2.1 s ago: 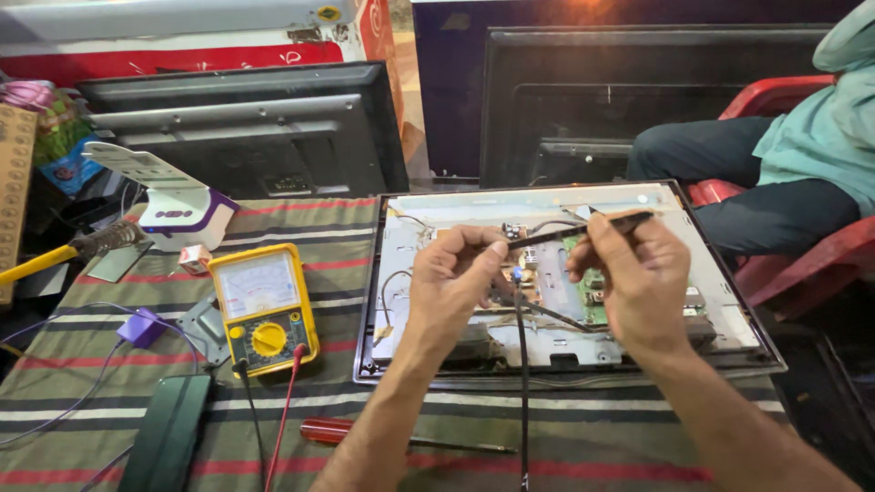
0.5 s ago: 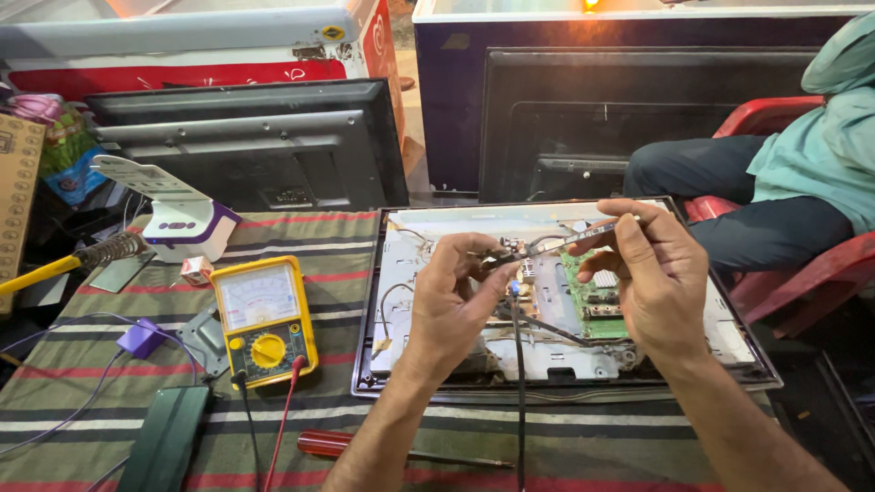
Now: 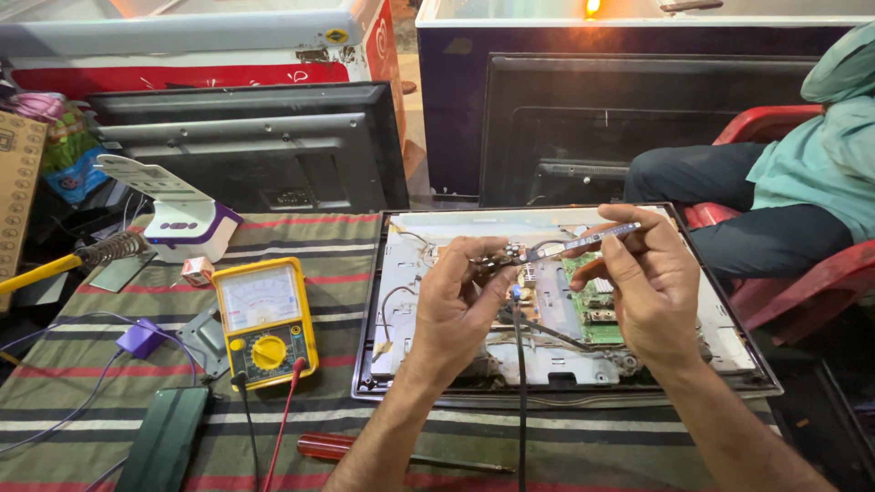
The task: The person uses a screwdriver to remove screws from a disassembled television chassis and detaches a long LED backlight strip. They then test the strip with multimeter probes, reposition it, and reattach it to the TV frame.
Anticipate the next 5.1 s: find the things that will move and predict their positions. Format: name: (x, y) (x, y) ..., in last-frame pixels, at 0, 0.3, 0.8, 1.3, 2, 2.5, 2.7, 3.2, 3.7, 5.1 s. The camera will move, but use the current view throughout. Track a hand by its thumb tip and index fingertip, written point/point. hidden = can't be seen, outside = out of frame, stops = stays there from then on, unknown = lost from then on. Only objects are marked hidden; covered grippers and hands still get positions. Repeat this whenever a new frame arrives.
left hand: (512, 273)/(506, 246) (510, 274)/(506, 246) (510, 275)/(507, 243) (510, 276)/(511, 248) (511, 273)/(516, 251) (508, 270)/(513, 253) (506, 270)/(511, 254) (507, 268)/(512, 248) (508, 269)/(514, 251) (516, 274)/(529, 281)
right hand: (611, 243)/(602, 214) (612, 246)/(602, 214) (614, 243)/(603, 206) (609, 244)/(598, 206) (628, 236)/(602, 206) (633, 231)/(595, 210) (628, 230)/(591, 218) (627, 229)/(594, 209) (627, 225)/(591, 220) (612, 233)/(599, 242)

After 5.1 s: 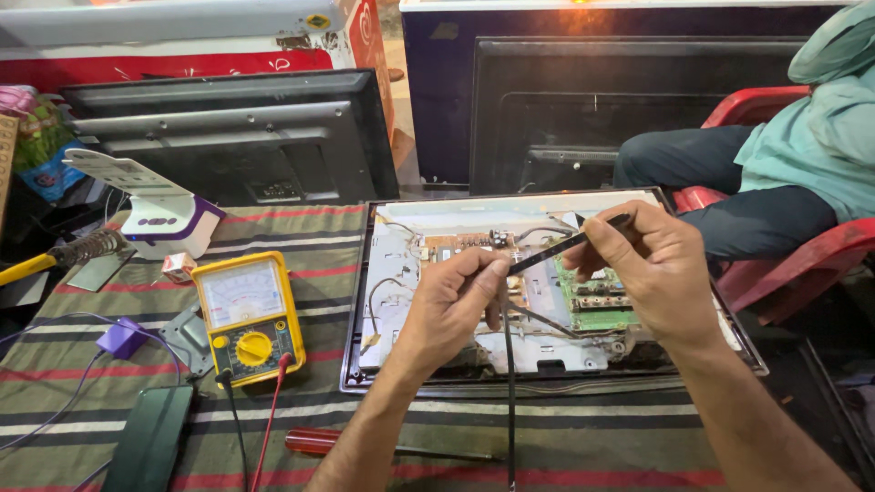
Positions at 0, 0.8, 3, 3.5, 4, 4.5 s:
narrow black LED circuit strip: (558, 249) (561, 248) (418, 434) (411, 425) (392, 396) (383, 394)
left hand: (502, 266)/(515, 273) (481, 275)/(478, 251) unknown
right hand: (599, 223)/(586, 233) (636, 196)/(621, 233) (438, 449)/(451, 430) (434, 443)/(444, 435) (431, 411)/(424, 394) (420, 403)/(407, 386)

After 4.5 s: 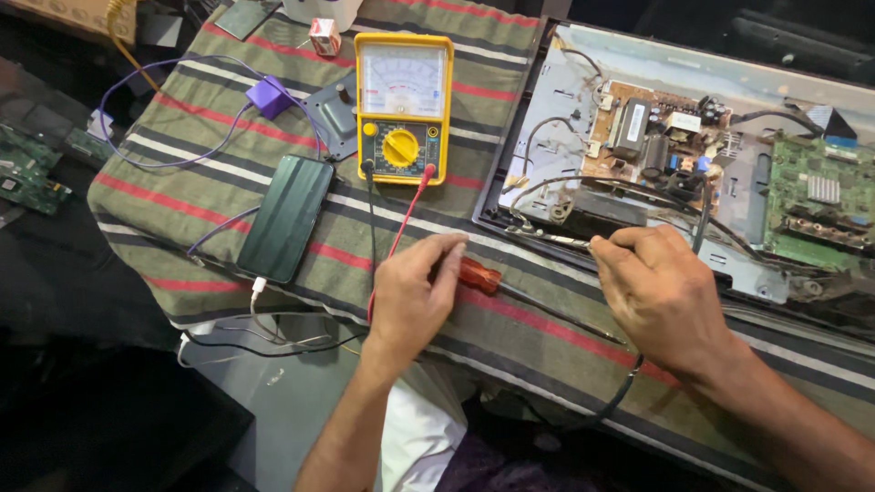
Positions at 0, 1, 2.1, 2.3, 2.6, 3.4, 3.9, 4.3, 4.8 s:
narrow black LED circuit strip: (562, 241) (545, 228) (542, 225) (542, 225) (541, 229) (548, 237) (553, 233) (549, 234) (548, 239)
left hand: (465, 248)/(466, 235) (471, 245)/(473, 230) (462, 236)/(464, 223) (464, 239)/(466, 224) (483, 250)/(487, 231) (544, 251)/(540, 251) (533, 250)/(534, 244) (527, 252)/(535, 237) (528, 253)/(526, 252)
right hand: (598, 262)/(595, 241) (589, 257)/(581, 235) (587, 257)/(576, 232) (588, 256)/(574, 231) (588, 264)/(570, 237) (589, 263)/(580, 243) (645, 258)/(633, 232) (616, 268)/(609, 249) (610, 282)/(597, 256)

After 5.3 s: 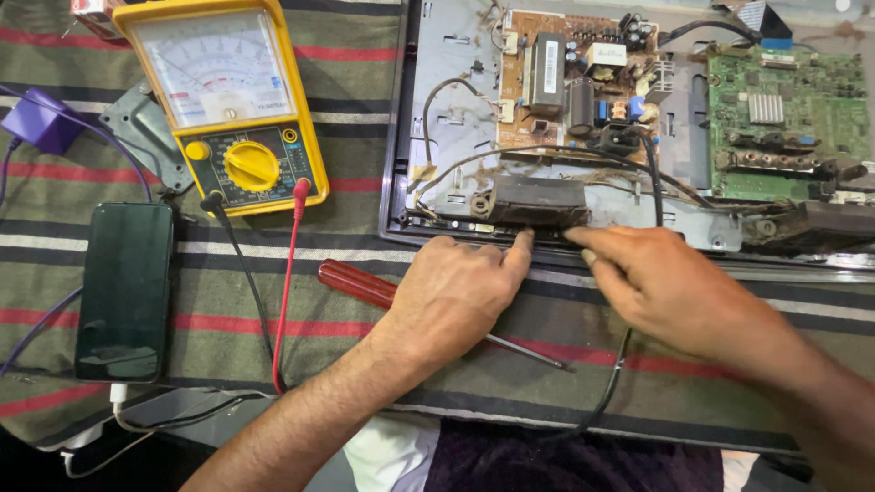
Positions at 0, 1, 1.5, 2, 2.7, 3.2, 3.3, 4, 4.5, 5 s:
narrow black LED circuit strip: (498, 231) (503, 231) (497, 228) (495, 234) (493, 239) (484, 242) stops
left hand: (499, 276)/(522, 233) (450, 234)/(460, 208) (385, 201)/(382, 198) (358, 215)/(370, 202) (408, 223)/(386, 216) (405, 229)/(386, 227) (403, 230)/(385, 226) (402, 227)/(383, 222) (398, 227)/(385, 232) (402, 229)/(379, 231)
right hand: (594, 263)/(570, 235) (575, 280)/(559, 246) (578, 288)/(568, 243) (567, 285)/(561, 245) (570, 297)/(553, 254) (562, 318)/(555, 254) (562, 318)/(556, 255) (561, 332)/(552, 255) (555, 328)/(554, 263) (557, 321)/(546, 259)

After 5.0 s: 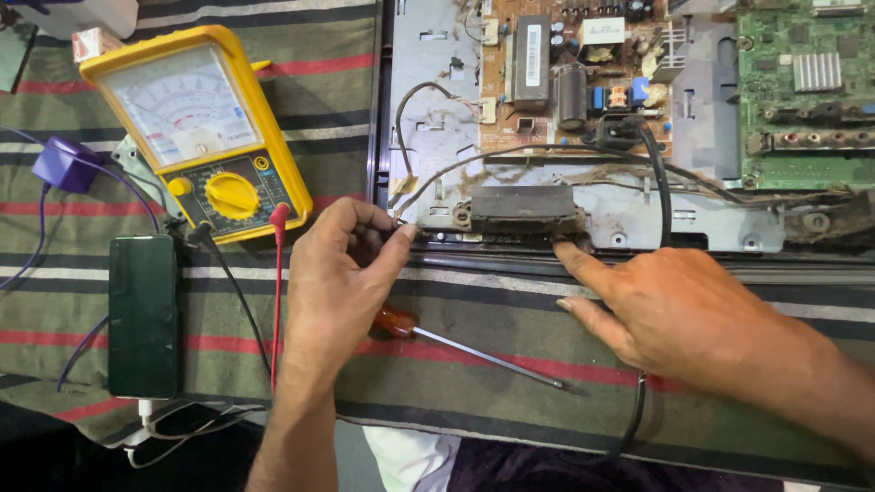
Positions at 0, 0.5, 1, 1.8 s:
left hand: (405, 228)/(383, 232) (501, 294)/(511, 253) (502, 291)/(522, 246) (508, 297)/(527, 247)
right hand: (575, 314)/(566, 248) (569, 317)/(558, 249) (593, 319)/(564, 244) (598, 315)/(565, 251)

